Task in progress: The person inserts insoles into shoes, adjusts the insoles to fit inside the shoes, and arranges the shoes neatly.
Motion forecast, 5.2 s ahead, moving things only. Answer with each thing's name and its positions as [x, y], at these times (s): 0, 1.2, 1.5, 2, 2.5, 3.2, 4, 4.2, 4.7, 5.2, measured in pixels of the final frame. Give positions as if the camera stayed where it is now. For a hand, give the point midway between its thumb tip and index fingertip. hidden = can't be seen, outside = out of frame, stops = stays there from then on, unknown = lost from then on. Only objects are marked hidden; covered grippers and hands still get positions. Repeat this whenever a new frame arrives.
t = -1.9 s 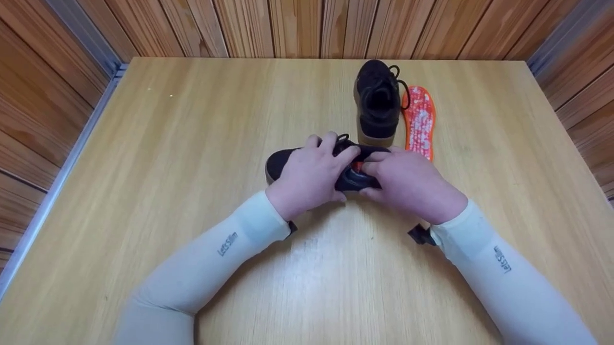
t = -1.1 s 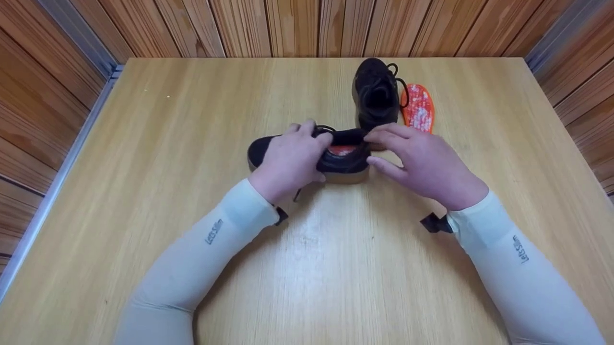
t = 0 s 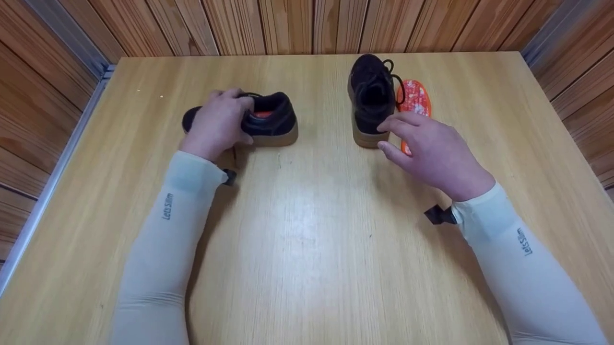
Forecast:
black lace-up sneaker: [372, 99] [372, 99] [372, 99] [372, 99] [367, 99] [371, 102] [359, 103] [358, 110] [337, 152] [316, 181]
left hand: [259, 130] [237, 112] [236, 116] [237, 120] stops
right hand: [384, 140] [393, 131] [390, 113] [375, 67] [366, 80] [367, 86] [356, 96] [358, 109] [340, 159] [322, 190]

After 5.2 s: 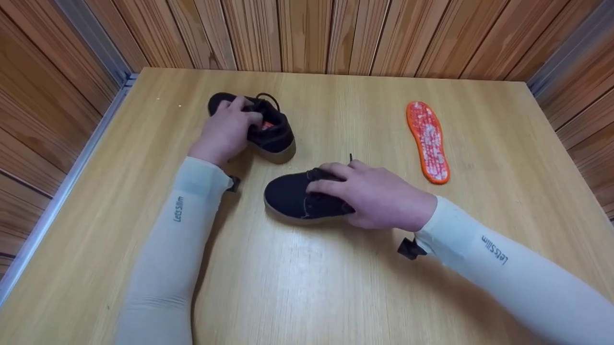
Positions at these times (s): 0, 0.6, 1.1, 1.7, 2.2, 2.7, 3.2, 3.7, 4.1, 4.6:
left hand: [256, 132] [256, 131] [310, 159] [315, 205] stops
right hand: [332, 204] [331, 210] [331, 205] [338, 205] [339, 209] [342, 202] [355, 190] [365, 184] [370, 180] [373, 177]

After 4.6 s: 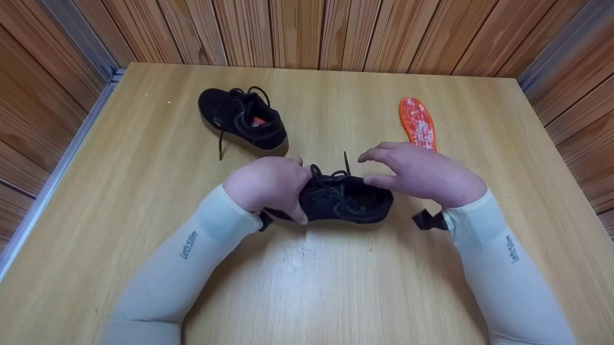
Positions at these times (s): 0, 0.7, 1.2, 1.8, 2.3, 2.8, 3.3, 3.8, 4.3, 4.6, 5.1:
orange patterned insole: [420, 131] [420, 131] [420, 131] [407, 141] [406, 143] [406, 143] [410, 140] [417, 146] [422, 160] [421, 173] [418, 176]
left hand: [310, 203] [310, 203] [310, 203] [310, 204] [310, 203] [311, 202] [311, 202] [309, 204] [309, 203] [309, 202] [334, 170]
right hand: [366, 173] [390, 135] [409, 113] [409, 117] [406, 124] [403, 124] [415, 120] [416, 124] [407, 141] [404, 156] [402, 162]

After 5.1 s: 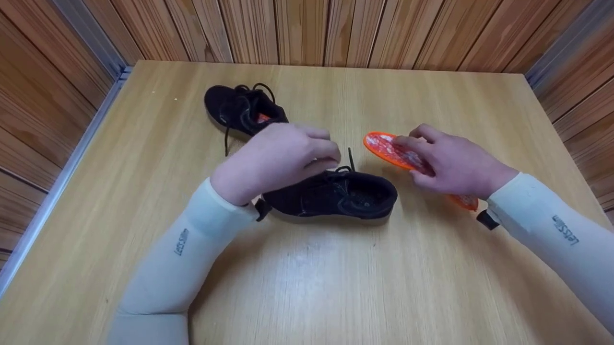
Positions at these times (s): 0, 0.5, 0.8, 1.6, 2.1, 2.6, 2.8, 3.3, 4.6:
orange patterned insole: [420, 170] [411, 181] [410, 184] [407, 187] [408, 188] [410, 186] [415, 186] [424, 188] [431, 188]
left hand: [339, 166] [353, 185] [353, 190] [344, 184] [339, 197] stops
right hand: [407, 159] [394, 171] [392, 174] [383, 181] [384, 182] [388, 182] [394, 187] [408, 197] [406, 196]

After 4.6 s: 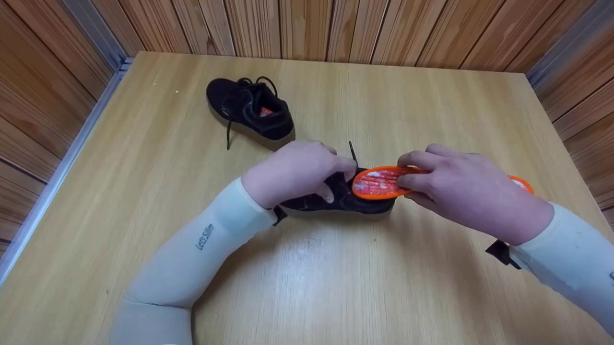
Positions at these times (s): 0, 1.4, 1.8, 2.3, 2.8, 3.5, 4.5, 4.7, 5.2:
orange patterned insole: [434, 184] [419, 184] [418, 183] [415, 184] [409, 184] [417, 185] stops

